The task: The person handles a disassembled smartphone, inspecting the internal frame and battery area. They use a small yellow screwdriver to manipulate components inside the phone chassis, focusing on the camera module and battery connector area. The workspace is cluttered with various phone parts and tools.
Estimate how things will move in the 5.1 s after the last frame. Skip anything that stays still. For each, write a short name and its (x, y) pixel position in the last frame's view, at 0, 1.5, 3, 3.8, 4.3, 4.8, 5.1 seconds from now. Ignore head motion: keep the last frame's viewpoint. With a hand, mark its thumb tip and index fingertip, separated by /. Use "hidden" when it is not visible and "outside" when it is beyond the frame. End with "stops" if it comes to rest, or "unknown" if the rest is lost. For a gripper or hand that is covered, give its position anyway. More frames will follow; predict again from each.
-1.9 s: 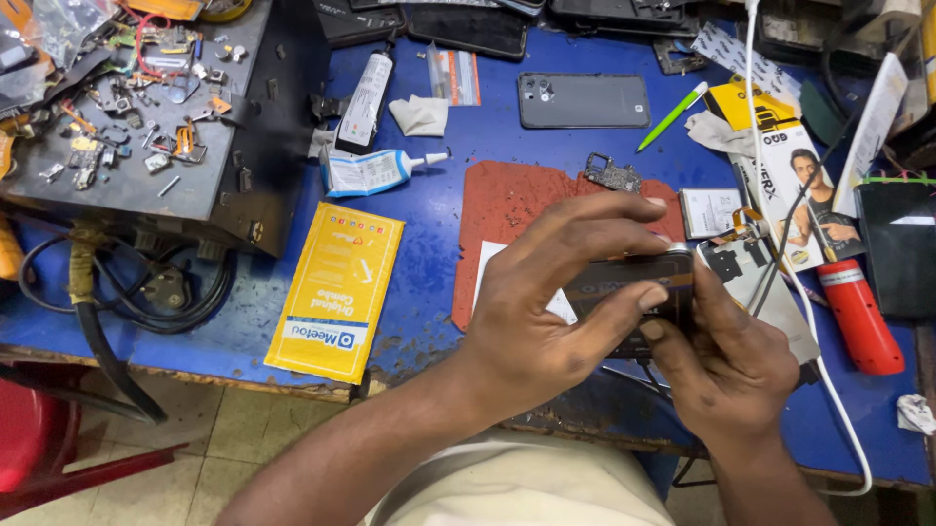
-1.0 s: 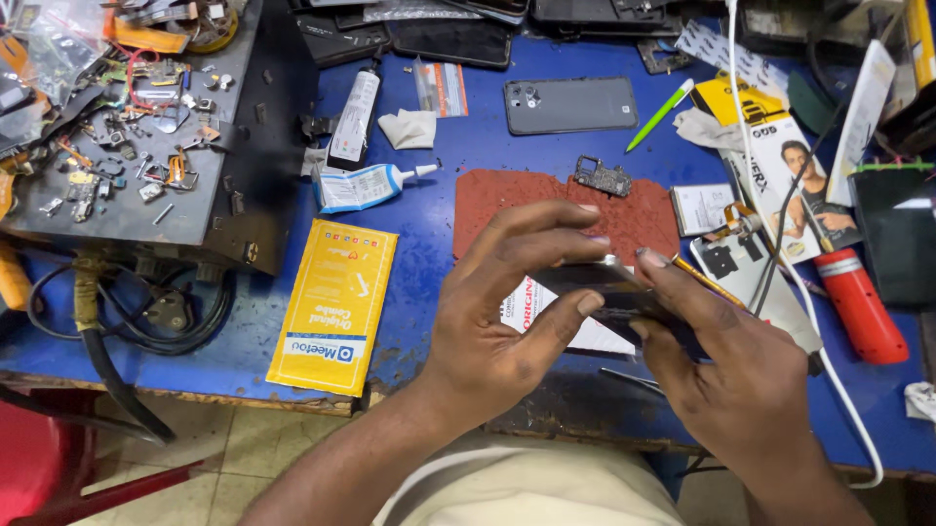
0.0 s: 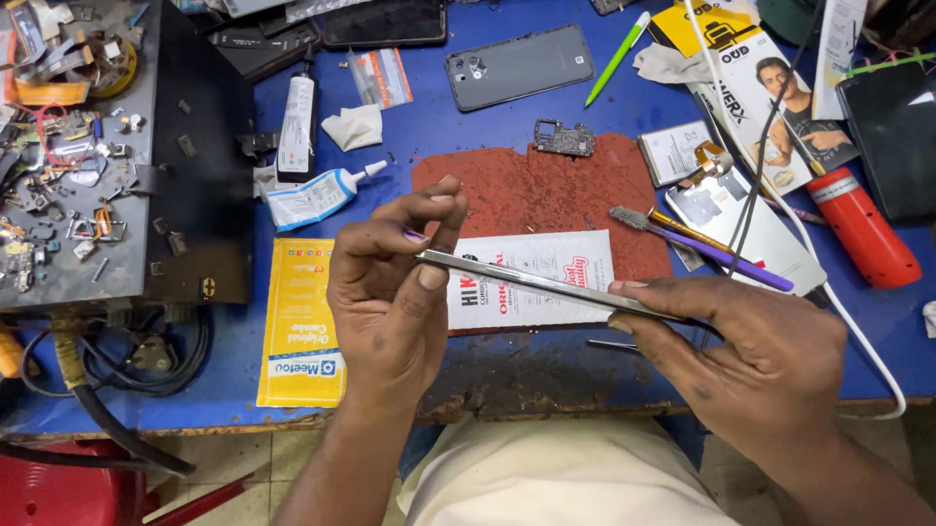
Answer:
opened smartphone chassis: (556, 289) (552, 285) (515, 298) (515, 298) (515, 298) (515, 298) (527, 292)
small yellow screwdriver: (690, 234) (696, 227) (531, 178) (564, 180) (550, 192) (537, 213) (513, 266)
left hand: (441, 268)/(417, 257) (541, 335)/(546, 239) (432, 180)/(438, 169) (503, 228)/(490, 217) (497, 238)/(484, 225) (409, 283)/(419, 261) (428, 297)/(442, 265)
right hand: (624, 318)/(650, 290) (694, 236)/(699, 216) (532, 198)/(555, 156) (564, 200)/(590, 170) (551, 209)/(576, 171) (543, 226)/(557, 189) (527, 288)/(542, 259)

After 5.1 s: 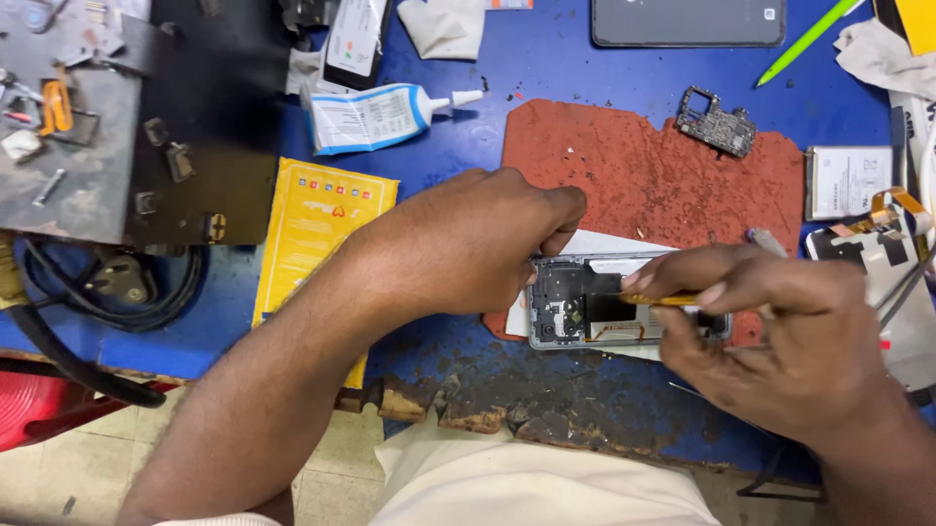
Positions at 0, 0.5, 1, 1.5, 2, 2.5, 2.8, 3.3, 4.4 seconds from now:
small yellow screwdriver: (670, 300) (648, 308) (619, 300) hidden hidden hidden (724, 258) (786, 236) (673, 261)
left hand: (512, 284)/(540, 247) (516, 276)/(548, 244) (549, 163)/(561, 151) (563, 154)/(572, 145) (590, 146)/(572, 126) (568, 173)/(601, 159) (599, 195)/(603, 182) (631, 225)/(617, 198) (624, 147)/(596, 132)
right hand: (660, 319)/(707, 296) (634, 331)/(665, 329) (623, 336)/(640, 308) (625, 334)/(619, 304) (624, 299)/(618, 280) (613, 332)/(605, 293) (659, 274)/(670, 243) (737, 234)/(835, 220) (639, 264)/(693, 239)

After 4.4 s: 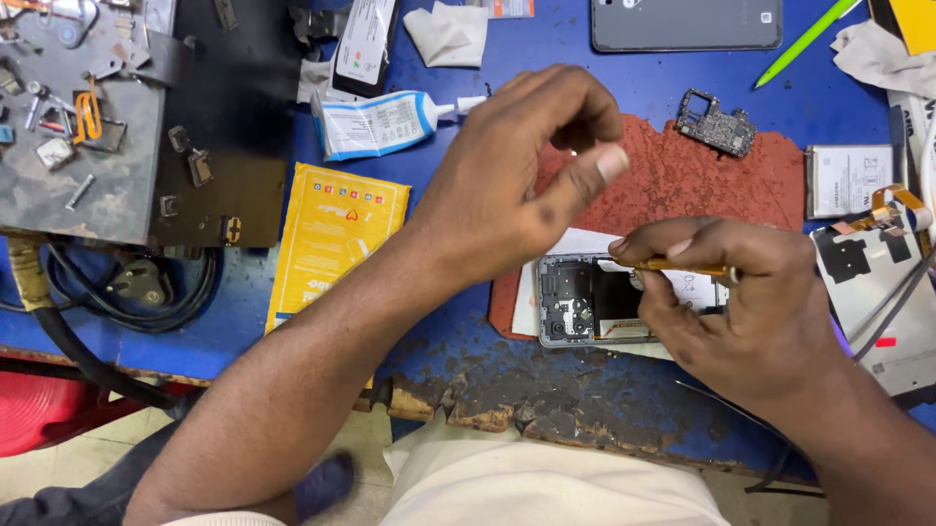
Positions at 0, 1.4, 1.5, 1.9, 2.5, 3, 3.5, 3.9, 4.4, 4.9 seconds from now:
small yellow screwdriver: (676, 266) (645, 265) (644, 264) (642, 264) (613, 262) (808, 238) (766, 245) (752, 239) (752, 276) (644, 343)
left hand: (626, 154)/(598, 139) (584, 162)/(590, 156) (587, 164)/(593, 155) (629, 140)/(603, 125) (574, 167)/(600, 148) (611, 207)/(614, 182) (614, 215)/(621, 190) (617, 218)/(618, 194) (572, 229)/(588, 187) (532, 251)/(542, 230)
right hand: (641, 268)/(696, 244) (613, 284)/(637, 257) (609, 285)/(638, 258) (618, 283)/(642, 246) (610, 285)/(642, 256) (743, 232)/(766, 218) (716, 241)/(804, 219) (704, 233)/(775, 214) (701, 285)/(768, 260) (625, 363)/(656, 329)

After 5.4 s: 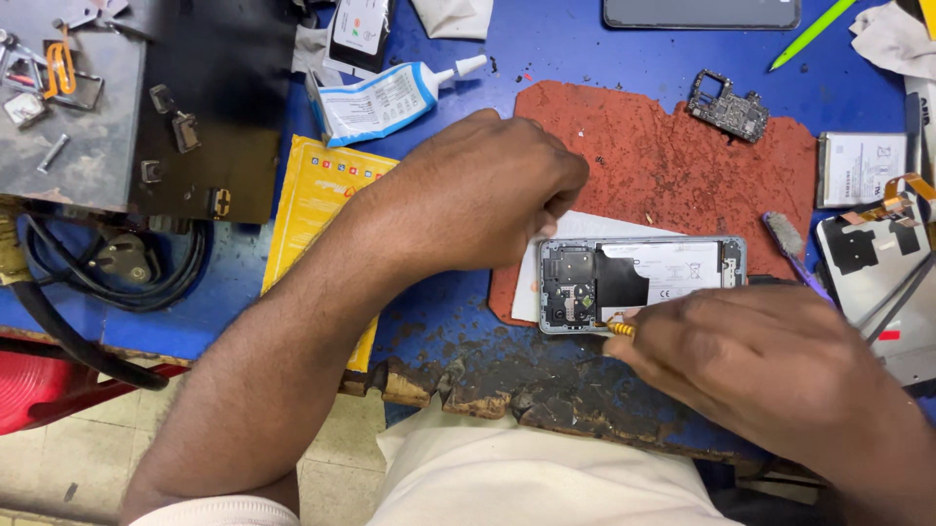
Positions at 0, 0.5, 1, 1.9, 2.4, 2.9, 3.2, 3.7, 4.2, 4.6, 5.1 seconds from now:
small yellow screwdriver: (624, 330) (617, 325) (615, 321) (741, 274) (792, 259) (776, 246) (671, 296) (648, 277) (648, 236) (648, 239) hidden
left hand: (537, 225)/(540, 209) (557, 165)/(565, 163) (568, 154)/(576, 130) (619, 205)/(646, 158) (629, 229)/(658, 163) (630, 233)/(661, 163) (648, 155)/(638, 93) (611, 92)/(601, 43) (614, 100)/(606, 40) (614, 97)/(603, 49) (568, 132)/(577, 121)
right hand: (625, 368)/(646, 337) (618, 370)/(638, 333) (619, 360)/(642, 326) (678, 295)/(700, 267) (739, 242)/(815, 233) (719, 238)/(797, 210) (640, 311)/(669, 283) (629, 300)/(670, 250) (635, 266)/(670, 204) (641, 271)/(675, 207) (601, 360)/(607, 329)

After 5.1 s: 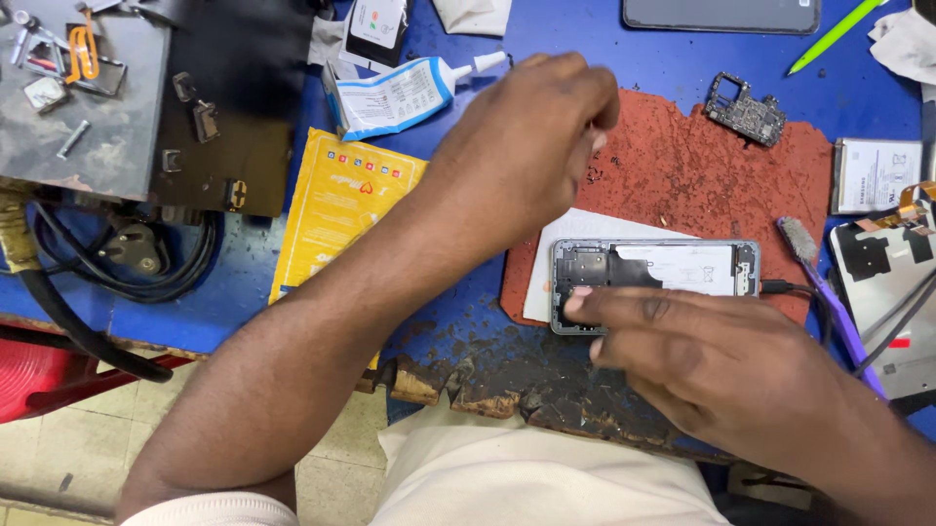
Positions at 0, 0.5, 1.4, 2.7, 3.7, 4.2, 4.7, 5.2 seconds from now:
small yellow screwdriver: hidden hidden (596, 299) (843, 233) (835, 238) (677, 247) (655, 247) hidden
left hand: (589, 130)/(599, 119) (591, 150)/(599, 147) (663, 137)/(611, 135) (659, 226)/(642, 200) (654, 222)/(643, 195) (620, 65)/(590, 74) (628, 53)/(588, 65) (617, 73)/(588, 75)
right hand: (616, 359)/(624, 328) (609, 347)/(633, 320) (605, 333)/(623, 298) (765, 229)/(892, 206) (762, 227)/(854, 210) (639, 249)/(700, 222) (612, 253)/(652, 246) (603, 272)/(615, 244)

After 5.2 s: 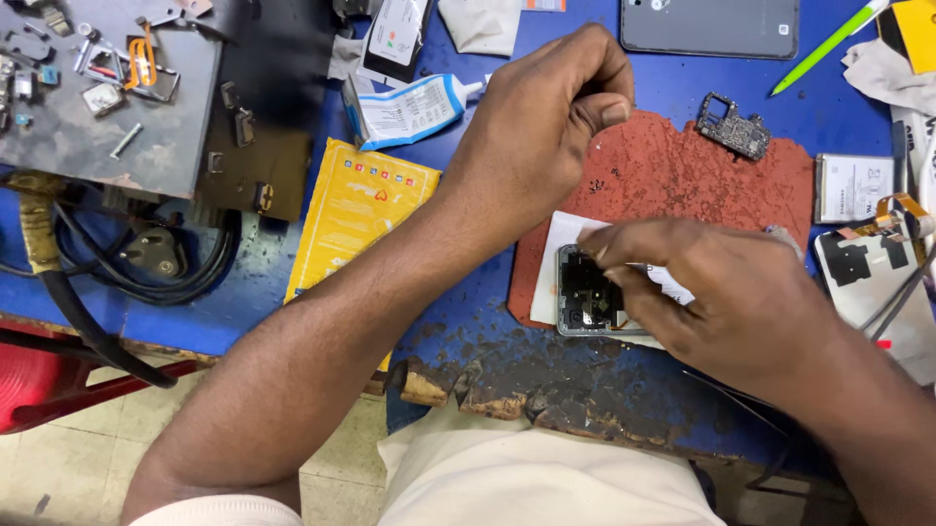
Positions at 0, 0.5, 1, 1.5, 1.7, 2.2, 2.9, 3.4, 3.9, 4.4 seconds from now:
small yellow screwdriver: hidden hidden hidden (838, 179) (850, 200) (821, 208) (838, 239) (649, 348) (629, 346) (619, 336)
left hand: (625, 92)/(598, 94) (606, 90)/(604, 91) (619, 101)/(609, 96) (648, 151)/(629, 128) (661, 186)/(645, 155) (667, 189)/(644, 156) (610, 228)/(625, 173) (571, 258)/(581, 231) stops
right hand: (611, 275)/(624, 249) (603, 277)/(615, 240) (599, 274)/(614, 238) (727, 202)/(776, 154) (774, 186)/(791, 174) (757, 202)/(855, 181) (765, 239)/(824, 210) (632, 372)/(674, 364) (625, 370)/(660, 352) (608, 364)/(630, 347)

